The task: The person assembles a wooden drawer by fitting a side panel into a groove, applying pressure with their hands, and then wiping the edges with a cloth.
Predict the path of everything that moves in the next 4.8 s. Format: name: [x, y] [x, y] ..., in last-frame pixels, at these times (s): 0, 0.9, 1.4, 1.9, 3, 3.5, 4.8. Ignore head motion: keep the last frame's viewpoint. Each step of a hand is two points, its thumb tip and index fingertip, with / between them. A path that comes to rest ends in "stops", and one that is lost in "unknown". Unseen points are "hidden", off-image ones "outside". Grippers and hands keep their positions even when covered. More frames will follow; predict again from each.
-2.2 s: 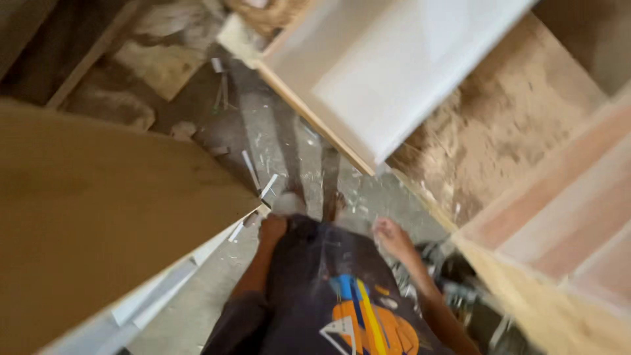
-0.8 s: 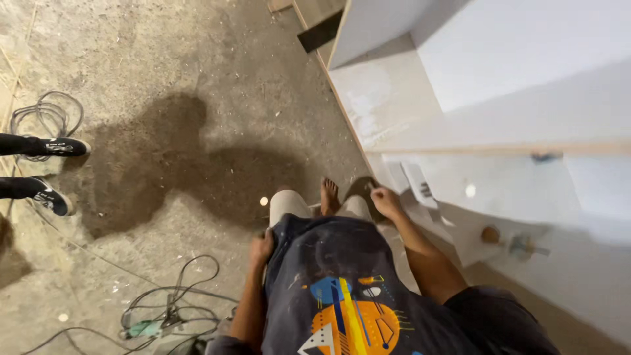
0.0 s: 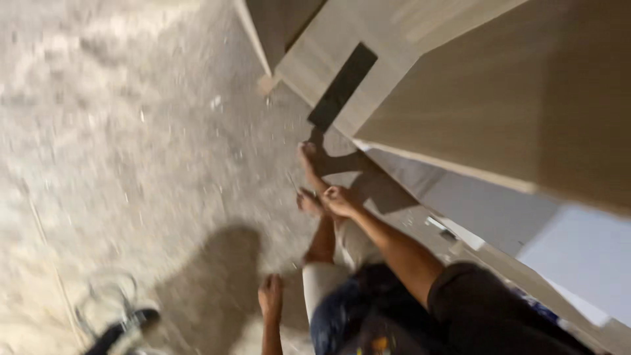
white laminate strip with dark back: [342, 86] [349, 67] [316, 153] [329, 313] outside outside outside
left hand: [276, 272]/[283, 278] [262, 209]/[262, 214] unknown
right hand: [324, 193]/[326, 194] [331, 107]/[330, 111] [325, 209]/[340, 213] [319, 351]/outside outside outside outside

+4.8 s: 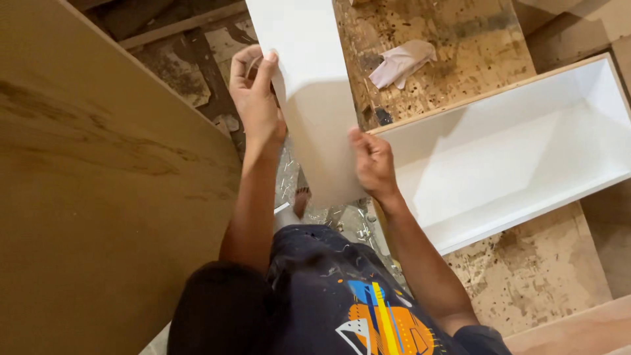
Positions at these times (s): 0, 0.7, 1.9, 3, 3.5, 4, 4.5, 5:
white laminate strip with dark back: [311, 94] [347, 187] [359, 239] [368, 204] [371, 200] stops
left hand: [270, 54]/[264, 53] [317, 142]/[317, 140] [356, 137]/[359, 137] [366, 153]/[356, 155] [365, 149]/[356, 150] [368, 149]/[356, 151] stops
right hand: [352, 133]/[359, 154] [373, 239]/[370, 225] [378, 286]/[376, 277] [384, 249]/[384, 238] [385, 251]/[388, 240] [384, 250]/[387, 240] stops

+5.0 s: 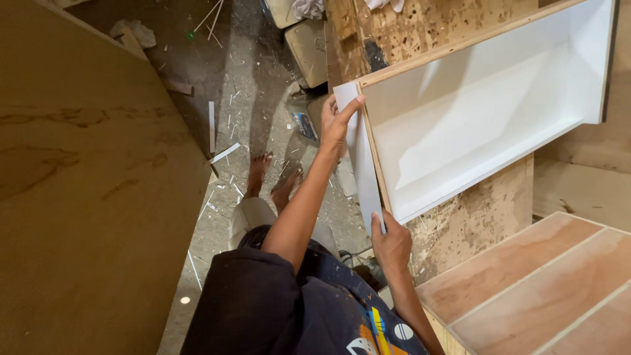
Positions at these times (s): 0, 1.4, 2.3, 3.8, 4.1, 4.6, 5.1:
left hand: [366, 99]/[342, 93] [370, 106]/[346, 113] [375, 135]/[354, 135] [393, 201]/[372, 195] [393, 199]/[374, 193] [376, 208]/[373, 210] [372, 206]/[372, 209]
right hand: [374, 217]/[376, 209] [388, 226]/[393, 226] [389, 228]/[393, 228] [394, 245]/[397, 242] [396, 245]/[399, 242] [395, 246]/[401, 240] [389, 240]/[397, 231]

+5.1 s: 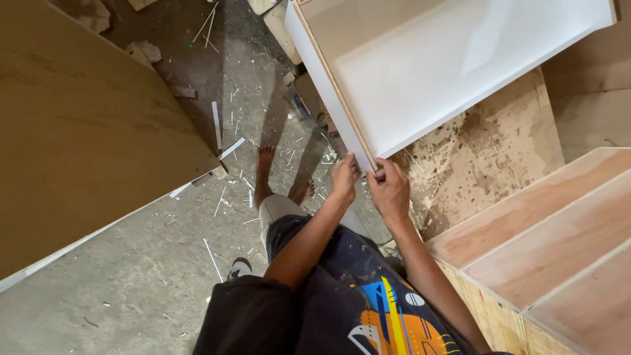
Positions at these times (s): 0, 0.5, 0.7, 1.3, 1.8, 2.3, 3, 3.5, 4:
white laminate strip with dark back: [325, 93] [323, 93] [321, 95] [326, 99] [321, 86] [316, 83] [307, 79] hidden hidden
left hand: [352, 149]/[356, 156] [352, 156]/[356, 157] [349, 159]/[353, 160] [351, 160]/[351, 157] [308, 73]/[308, 63] [296, 47]/[296, 46] [293, 40]/[292, 50] [283, 9]/[283, 39] outside
right hand: [368, 174]/[373, 162] [367, 171]/[374, 161] [366, 172]/[374, 162] [364, 172]/[376, 163] [313, 75]/[321, 48] [293, 36]/[303, 30] [292, 24]/[308, 35] outside outside

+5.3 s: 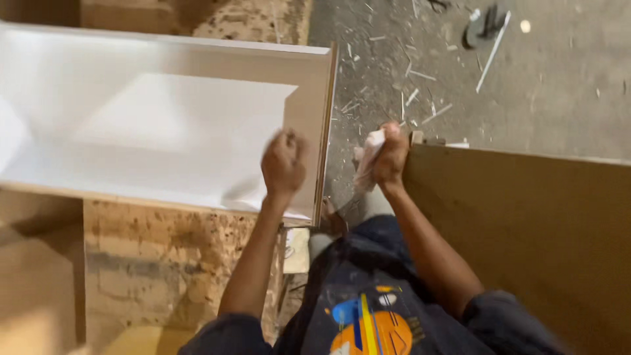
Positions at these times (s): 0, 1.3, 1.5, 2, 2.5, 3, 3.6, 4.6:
pale pink cloth: [369, 160] [361, 36] [344, 72] [329, 204] [329, 223] [345, 210] [339, 136] [346, 110]
left hand: [311, 141]/[304, 137] [319, 85]/[320, 72] [316, 85]/[317, 72] [316, 85]/[319, 76] [318, 89]/[315, 77] [316, 89]/[315, 74] [313, 95]/[325, 86] [313, 91]/[322, 83]
right hand: [387, 123]/[375, 136] [376, 15]/[367, 29] [364, 52]/[351, 55] [333, 179]/[326, 187] [341, 196]/[334, 207] [354, 182]/[348, 192] [344, 115]/[335, 121] [350, 81]/[341, 89]

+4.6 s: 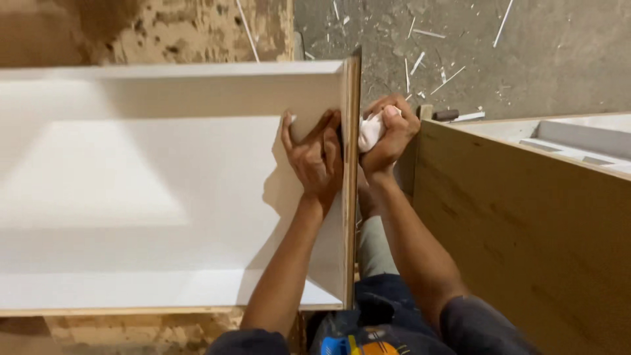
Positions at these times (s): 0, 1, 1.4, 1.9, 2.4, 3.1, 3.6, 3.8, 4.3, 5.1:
pale pink cloth: [372, 130] [381, 112] [371, 265] [369, 273] [373, 222] [377, 37] [376, 111] [381, 43] [383, 94] [381, 270]
left hand: [329, 128]/[340, 109] [333, 128]/[345, 114] [335, 134]/[346, 128] [339, 139]/[342, 149] [334, 131]/[345, 112] [332, 130]/[344, 111] [334, 128]/[344, 109] [334, 132]/[345, 112] [333, 127]/[344, 110] [344, 117]/[349, 115]
right hand: [390, 109]/[373, 118] [403, 80]/[385, 90] [379, 252]/[369, 255] [385, 246]/[367, 254] [390, 191]/[382, 205] [395, 18]/[374, 27] [400, 101]/[376, 111] [405, 22]/[376, 38] [405, 67]/[383, 85] [395, 254]/[378, 262]

